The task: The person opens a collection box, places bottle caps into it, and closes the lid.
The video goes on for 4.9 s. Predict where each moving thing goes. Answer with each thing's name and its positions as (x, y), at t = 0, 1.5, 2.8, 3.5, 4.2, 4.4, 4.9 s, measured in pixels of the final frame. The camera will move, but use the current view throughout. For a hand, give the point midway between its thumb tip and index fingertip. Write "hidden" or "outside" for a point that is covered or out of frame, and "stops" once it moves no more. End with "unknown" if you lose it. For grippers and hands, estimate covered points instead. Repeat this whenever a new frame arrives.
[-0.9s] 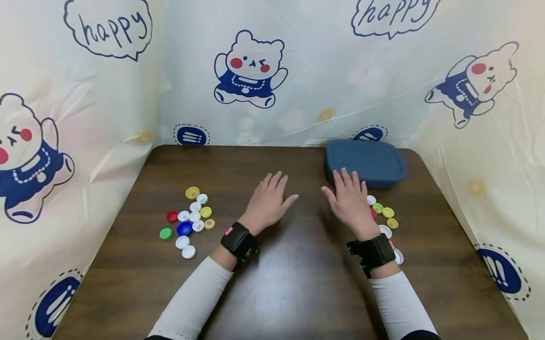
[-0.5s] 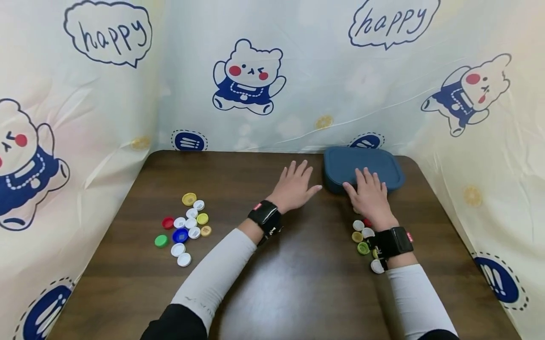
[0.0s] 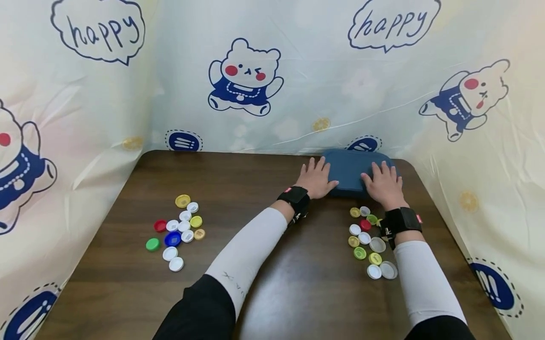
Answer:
dark blue plastic box: (358, 179) (331, 181) (285, 214) (286, 238) stops
dark blue plastic lid: (359, 170) (331, 172) (285, 208) (286, 234) stops
left hand: (326, 172) (301, 170) (249, 209) (247, 237) (231, 222) stops
right hand: (361, 168) (339, 171) (296, 209) (298, 235) (256, 217) (236, 211) (232, 213)

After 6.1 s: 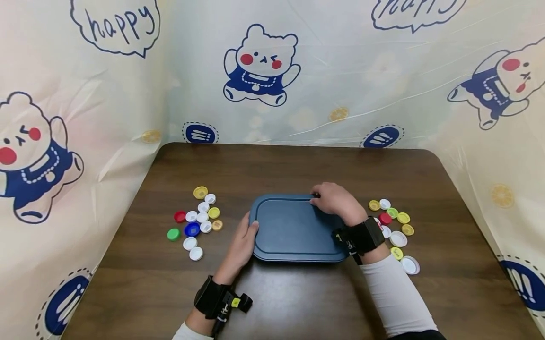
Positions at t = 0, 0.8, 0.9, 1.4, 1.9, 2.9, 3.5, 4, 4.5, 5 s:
dark blue plastic lid: (300, 228) (299, 226) (299, 226) (299, 226) (300, 226) (296, 184) (373, 145) (399, 161) (393, 162) (389, 165)
right hand: (302, 198) (284, 210) (277, 223) (269, 253) (271, 252) (301, 182) (392, 137) (417, 162) (418, 166) (415, 172)

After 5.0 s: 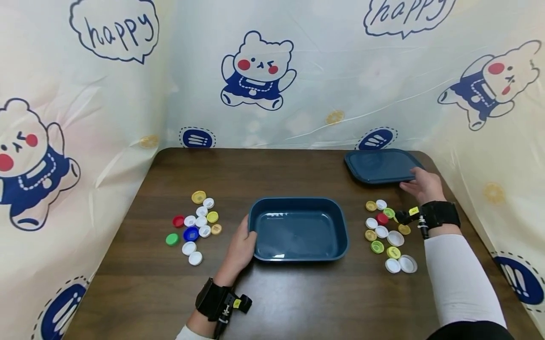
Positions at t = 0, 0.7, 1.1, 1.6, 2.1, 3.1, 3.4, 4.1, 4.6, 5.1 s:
white bottle cap: (381, 204) (381, 204) (382, 204) (381, 204) (382, 201) (333, 201) (326, 209) (318, 218) stops
right hand: (409, 172) (373, 200) (370, 203) (369, 205) (370, 203) (323, 203) (315, 211) (307, 219) (314, 206) (349, 194)

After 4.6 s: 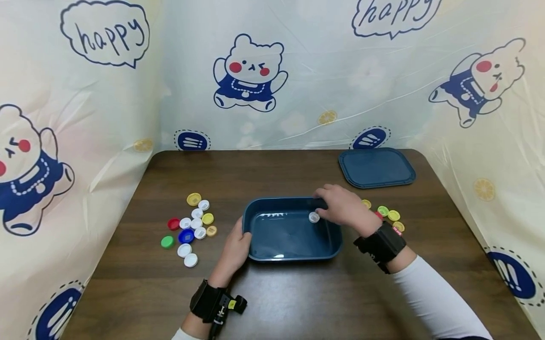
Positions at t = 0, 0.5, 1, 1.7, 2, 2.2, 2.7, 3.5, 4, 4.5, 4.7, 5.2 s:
golden bottle cap: (366, 203) hidden hidden (360, 203) (356, 196) (345, 193) (325, 202) (314, 226) (315, 230) stops
right hand: (308, 206) (342, 193) (350, 203) (353, 203) (346, 200) (335, 198) (315, 205) (303, 226) (303, 225) (310, 212) (321, 206) (359, 202)

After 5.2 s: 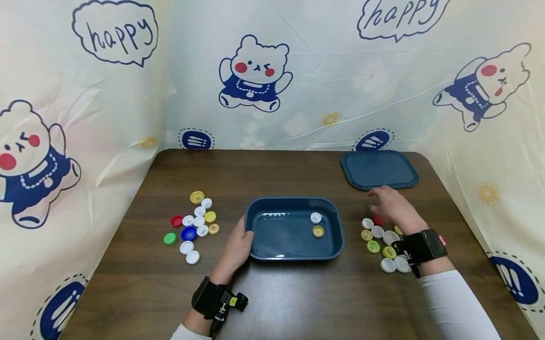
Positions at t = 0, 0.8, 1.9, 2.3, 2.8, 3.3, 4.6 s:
light green bottle cap: (384, 212) (383, 212) (357, 202) (336, 212) (323, 233) (319, 239) (323, 245)
right hand: (362, 203) (378, 215) (348, 207) (329, 216) (315, 235) (310, 239) (342, 213)

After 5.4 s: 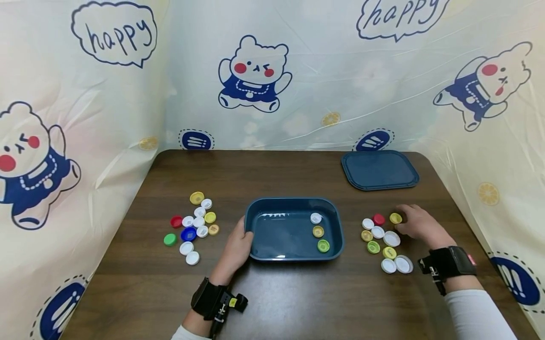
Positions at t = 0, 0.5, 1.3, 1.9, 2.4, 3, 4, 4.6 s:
yellow bottle cap: (395, 218) (395, 215) (357, 206) (317, 212) (305, 214) (296, 228) stops
right hand: (391, 219) (386, 217) (348, 210) (307, 217) (294, 218) (298, 213) (339, 204) (389, 220)

